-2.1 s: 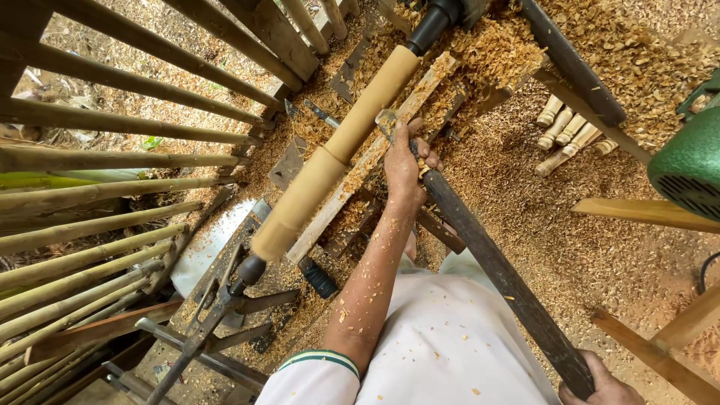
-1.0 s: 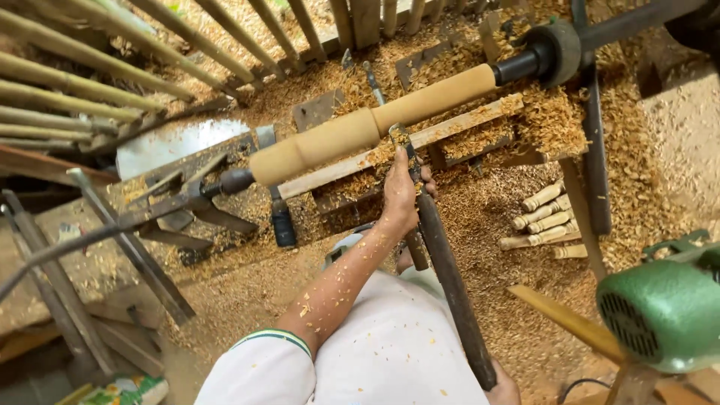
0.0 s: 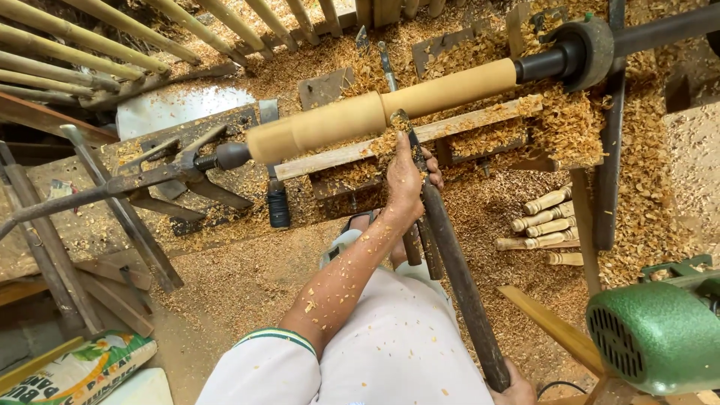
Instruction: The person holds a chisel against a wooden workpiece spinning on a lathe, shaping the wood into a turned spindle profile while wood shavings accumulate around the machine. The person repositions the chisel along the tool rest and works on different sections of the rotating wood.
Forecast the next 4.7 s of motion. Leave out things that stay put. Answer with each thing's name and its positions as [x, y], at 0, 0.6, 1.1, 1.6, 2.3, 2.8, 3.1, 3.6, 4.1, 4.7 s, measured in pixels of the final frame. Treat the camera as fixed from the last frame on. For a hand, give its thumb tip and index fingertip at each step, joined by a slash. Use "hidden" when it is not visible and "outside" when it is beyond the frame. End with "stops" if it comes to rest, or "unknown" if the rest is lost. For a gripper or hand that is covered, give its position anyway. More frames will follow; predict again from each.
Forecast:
gouge with a long dark handle: [451, 253] [459, 241] [463, 234] [466, 231] [469, 232] [456, 260] [402, 280] [348, 200] [319, 171] [315, 173]
left hand: [398, 135]/[424, 156] [393, 131]/[422, 150] [389, 130]/[419, 146] [385, 129]/[417, 145] [383, 131]/[416, 146] [384, 179]/[415, 196] [242, 251]/[266, 246] [232, 286]/[214, 289] [226, 292]/[216, 288] [243, 279]/[245, 272]
right hand: [481, 380]/[492, 358] [504, 374]/[508, 359] [525, 368]/[529, 349] [536, 367]/[544, 346] [546, 363]/[556, 339] [506, 361]/[512, 334] [484, 330]/[483, 302] [401, 293]/[410, 278] [313, 240]/[333, 219] [341, 269]/[363, 250]

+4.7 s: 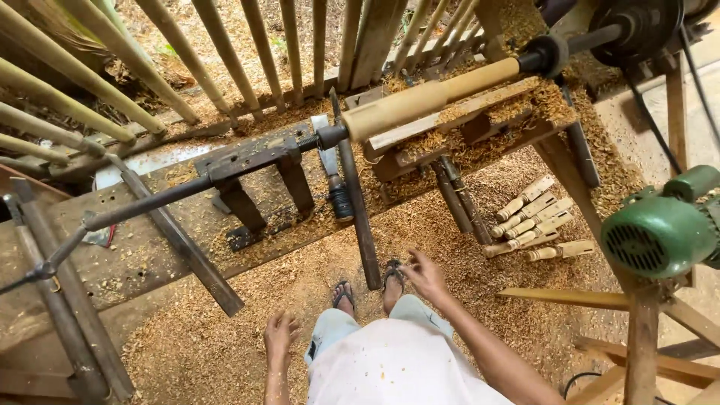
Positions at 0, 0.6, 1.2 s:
flat skew chisel with a long wooden handle: [440, 175] [442, 170] [534, 251]
left hand: [288, 313]/[284, 310] [292, 335]/[299, 340] [483, 240]/[472, 239]
right hand: [398, 266]/[408, 249] [441, 192]/[444, 193] [552, 328]/[544, 308]

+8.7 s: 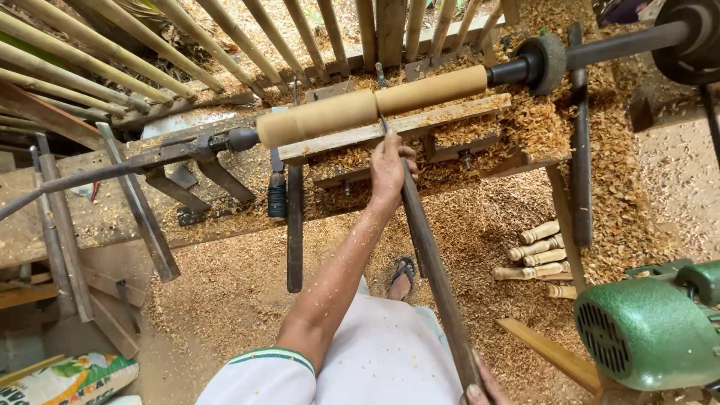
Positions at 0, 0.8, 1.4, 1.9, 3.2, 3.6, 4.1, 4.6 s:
flat skew chisel with a long wooden handle: [426, 247] [428, 258] stops

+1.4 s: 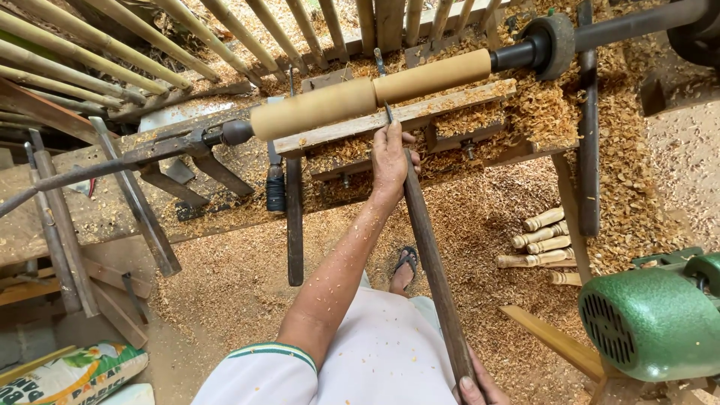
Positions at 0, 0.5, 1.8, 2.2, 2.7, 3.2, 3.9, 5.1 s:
right hand: [464, 382]/[469, 351] [467, 381]/[472, 350] [460, 386]/[464, 349] [462, 382]/[465, 348] [469, 389]/[463, 360] outside/[465, 375] [471, 385]/[469, 359] [477, 382]/[474, 352]

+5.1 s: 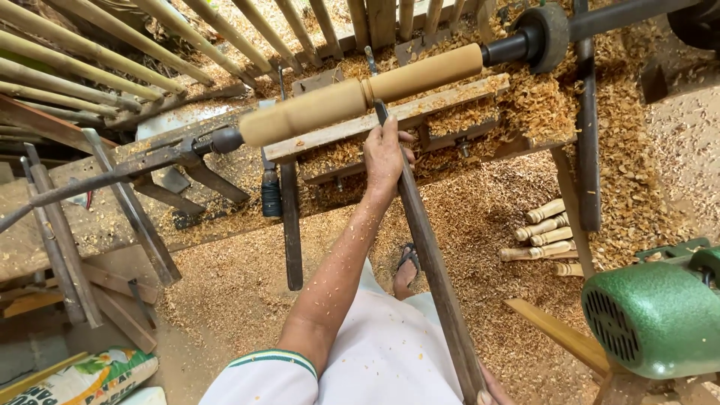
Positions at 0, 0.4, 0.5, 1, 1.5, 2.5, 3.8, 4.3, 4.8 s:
flat skew chisel with a long wooden handle: [428, 250] [432, 245] [433, 246] [443, 247] [437, 251] stops
left hand: [391, 116]/[401, 132] [382, 118]/[396, 126] [380, 119]/[395, 127] [406, 121]/[418, 126] [413, 129]/[424, 142] [397, 124]/[403, 134] [390, 127]/[401, 132] [392, 127]/[403, 134] [402, 126]/[409, 139]
right hand: [480, 381]/[476, 351] [485, 399]/[487, 358] [484, 387]/[488, 349] [481, 368]/[487, 341] [478, 375]/[484, 349] [472, 394]/[474, 356] [472, 388]/[478, 354] [471, 389]/[474, 355] [480, 389]/[477, 364]

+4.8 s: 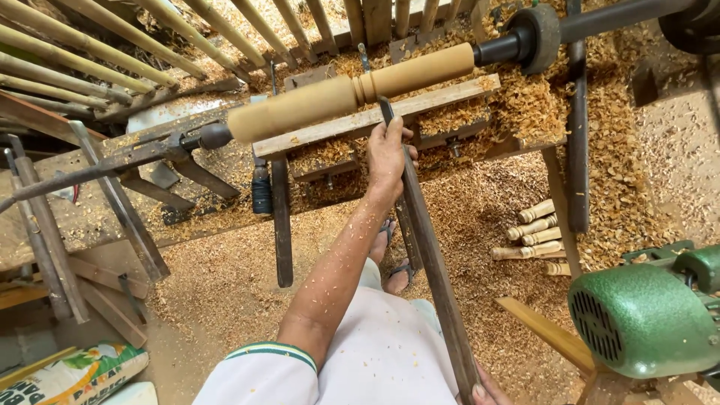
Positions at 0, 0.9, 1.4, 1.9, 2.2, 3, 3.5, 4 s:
left hand: [397, 118]/[404, 132] [395, 115]/[403, 131] [383, 122]/[397, 120] [378, 120]/[396, 121] [379, 118]/[398, 122] [379, 118]/[398, 123] [394, 114]/[407, 129] [392, 116]/[406, 134]
right hand: [473, 384]/[471, 359] [474, 384]/[471, 358] [461, 381]/[466, 348] [469, 383]/[475, 351] [465, 384]/[472, 349] [459, 385]/[467, 351] unknown

